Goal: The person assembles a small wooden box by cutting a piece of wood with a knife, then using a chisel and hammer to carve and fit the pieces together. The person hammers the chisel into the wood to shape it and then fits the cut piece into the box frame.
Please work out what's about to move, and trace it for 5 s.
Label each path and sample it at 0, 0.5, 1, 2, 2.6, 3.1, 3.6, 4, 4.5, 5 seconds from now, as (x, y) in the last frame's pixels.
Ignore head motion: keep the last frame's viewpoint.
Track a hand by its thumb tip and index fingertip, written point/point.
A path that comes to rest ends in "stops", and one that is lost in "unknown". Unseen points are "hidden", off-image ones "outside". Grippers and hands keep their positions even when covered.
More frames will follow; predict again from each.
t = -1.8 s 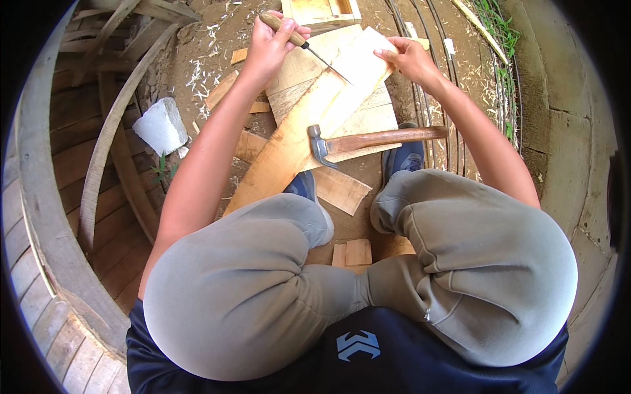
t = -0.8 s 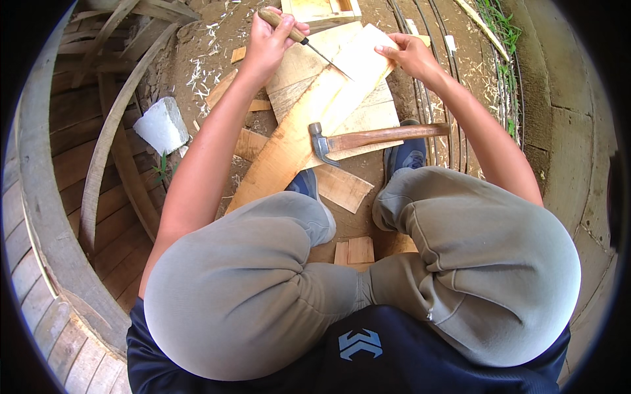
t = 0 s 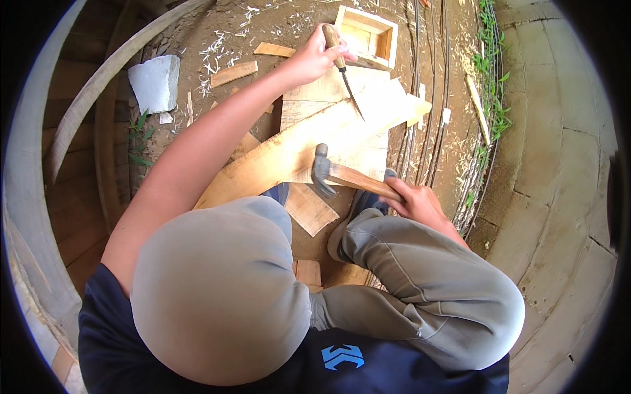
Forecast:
knife with wooden handle: (342, 69) (344, 72) (345, 70) (338, 68) (341, 70) (343, 71) (344, 71) (346, 68) (345, 72) (353, 77)
claw hammer: (357, 180) (410, 127) (408, 133) (385, 125) (398, 116) (393, 118) (391, 126) (421, 121) (404, 139) (408, 151)
left hand: (346, 44)/(341, 40) (349, 47)/(346, 43) (352, 47)/(346, 44) (346, 47)/(340, 44) (348, 47)/(341, 41) (351, 50)/(345, 42) (351, 52)/(347, 44) (351, 52)/(350, 47) (351, 53)/(352, 48) (354, 53)/(342, 39)
right hand: (388, 201)/(389, 183) (422, 167)/(426, 158) (408, 168)/(413, 160) (402, 160)/(411, 160) (409, 154)/(417, 156) (411, 157)/(418, 160) (410, 161)/(417, 163) (417, 163)/(423, 164) (408, 177)/(416, 177) (409, 185)/(414, 187)

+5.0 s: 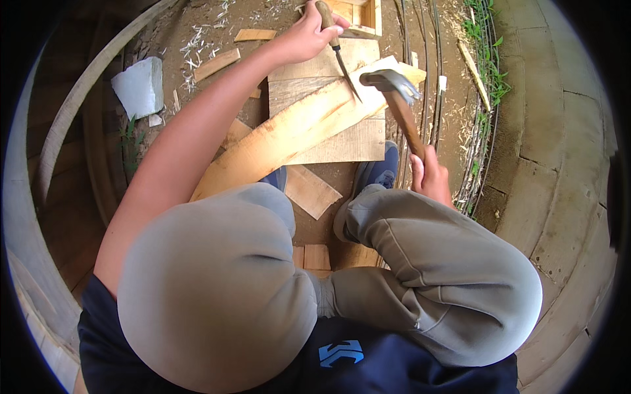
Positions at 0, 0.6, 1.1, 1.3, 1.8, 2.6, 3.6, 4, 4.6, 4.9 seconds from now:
knife with wooden handle: (336, 48) (334, 49) (332, 48) (328, 50) (318, 47) (327, 51) (332, 56) (331, 55) (337, 56) (338, 54)
claw hammer: (405, 119) (390, 126) (389, 126) (399, 128) (399, 119) (400, 119) (399, 134) (386, 134) (396, 134) (397, 135)
left hand: (333, 23)/(319, 12) (336, 28)/(325, 16) (329, 29)/(324, 15) (327, 29)/(320, 18) (319, 22)/(307, 15) (327, 29)/(320, 20) (330, 36)/(322, 21) (330, 34)/(322, 24) (341, 33)/(328, 26) (340, 33)/(332, 27)
right hand: (410, 154)/(416, 156) (406, 161)/(414, 164) (402, 164)/(410, 167) (405, 166)/(411, 169) (407, 152)/(414, 156) (411, 155)/(414, 160) (401, 165)/(411, 167) (398, 168)/(406, 168) (403, 167)/(410, 170) (398, 167)/(405, 169)

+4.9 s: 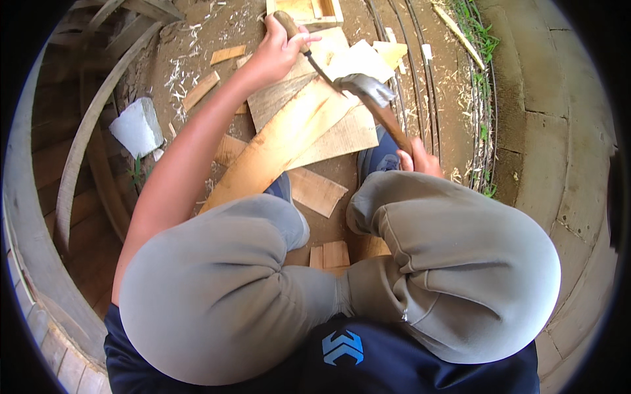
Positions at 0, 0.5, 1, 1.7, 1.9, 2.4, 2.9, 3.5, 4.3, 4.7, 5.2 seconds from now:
knife with wooden handle: (308, 53) (307, 52) (292, 44) (298, 51) (294, 51) (301, 51) (308, 54) (314, 53) (314, 52) (310, 52) (332, 75)
claw hammer: (387, 118) (394, 94) (390, 94) (393, 94) (393, 102) (367, 103) (371, 103) (385, 87) (379, 110) (407, 104) (399, 103)
left hand: (303, 32)/(295, 29) (305, 23)/(295, 15) (276, 5)/(266, 8) (285, 15)/(273, 14) (282, 14)/(271, 14) (286, 15)/(277, 16) (291, 12)/(281, 14) (294, 11)/(283, 10) (297, 14)/(287, 16) (299, 9)/(290, 13) (331, 31)/(321, 36)
right hand: (396, 151)/(404, 152) (405, 129)/(414, 132) (402, 129)/(412, 132) (405, 130)/(412, 131) (407, 136)/(412, 132) (389, 136)/(397, 129) (393, 135)/(400, 130) (399, 126)/(407, 124) (404, 144)/(413, 142) (419, 143)/(423, 141) (411, 138)/(419, 141)

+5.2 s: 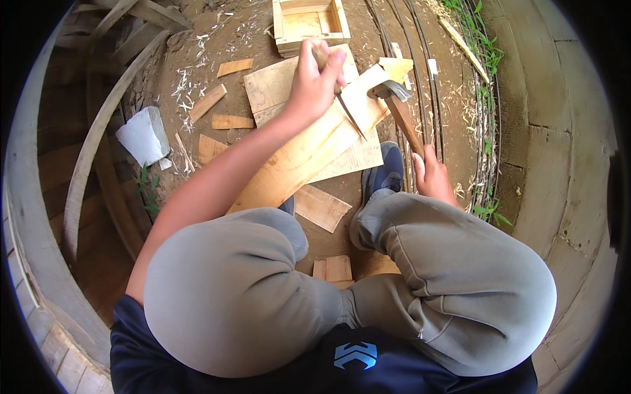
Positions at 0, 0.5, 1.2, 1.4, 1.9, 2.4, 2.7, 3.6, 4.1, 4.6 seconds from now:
knife with wooden handle: (338, 94) (321, 79) (321, 84) (320, 84) (316, 83) (329, 86) (334, 90) stops
claw hammer: (403, 119) (401, 119) (402, 121) (404, 121) (397, 152) (409, 150) (414, 152) (404, 160) (408, 162) (395, 156)
left hand: (337, 48)/(327, 52) (304, 33)/(300, 41) (299, 40)/(295, 46) (298, 39)/(294, 45) (302, 39)/(299, 45) (319, 42)/(309, 47) (331, 49)/(314, 51) (341, 54)/(322, 52) (335, 58)/(318, 44) (333, 53)/(314, 52)
right hand: (415, 156)/(422, 158) (413, 155)/(420, 157) (413, 155)/(419, 156) (414, 155)/(420, 157) (419, 182)/(428, 178) (421, 181)/(428, 177) (419, 183)/(426, 180) (409, 185)/(418, 184) (408, 186)/(417, 183) (404, 187)/(415, 184)

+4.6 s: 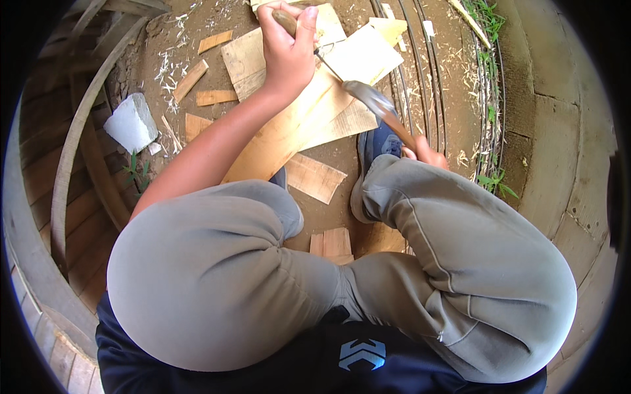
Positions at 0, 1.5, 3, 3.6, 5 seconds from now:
knife with wooden handle: (317, 52) (312, 45) (316, 56) (327, 60) (330, 70)
claw hammer: (391, 119) (407, 88) (401, 123) (423, 130) (401, 129)
left hand: (309, 11)/(289, 12) outside/(277, 4) (306, 13)/(289, 14) (329, 24)/(305, 20) (313, 38)/(314, 31)
right hand: (402, 152)/(415, 149) (422, 119)/(430, 121) (416, 154)/(424, 148) (423, 154)/(431, 143) (415, 158)/(419, 152)

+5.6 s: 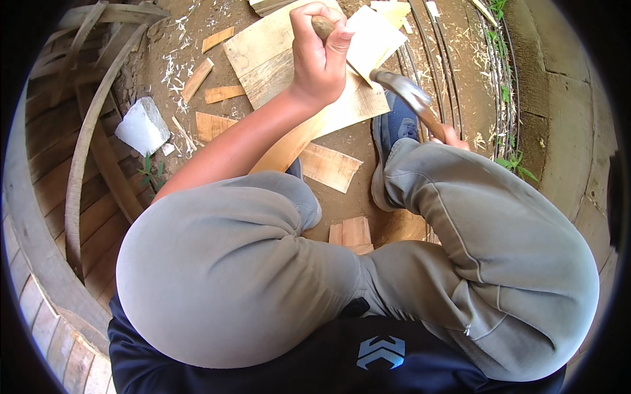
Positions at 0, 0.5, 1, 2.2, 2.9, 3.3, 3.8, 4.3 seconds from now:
knife with wooden handle: (346, 58) (346, 61) (335, 48) (326, 38) (302, 24) (267, 41) (292, 59) (284, 77)
claw hammer: (421, 108) (424, 101) (413, 101) (416, 84) (423, 40) (422, 48) (414, 58) (414, 53)
long pale wooden plank: (321, 107) (321, 107) (321, 107) (321, 107) (321, 107) (321, 107) (326, 86) (326, 83)
left hand: (339, 26)/(327, 13) (342, 28)/(324, 15) (323, 7)/outside (299, 4)/outside outside outside (310, 85)/(295, 68) (301, 90)/(289, 77)
right hand: (433, 138)/(436, 133) (436, 135)/(440, 131) (428, 131)/(435, 128) (432, 118)/(440, 116) (450, 83)/(453, 84) (442, 89)/(441, 91) (435, 93)/(443, 97) (433, 93)/(435, 97)

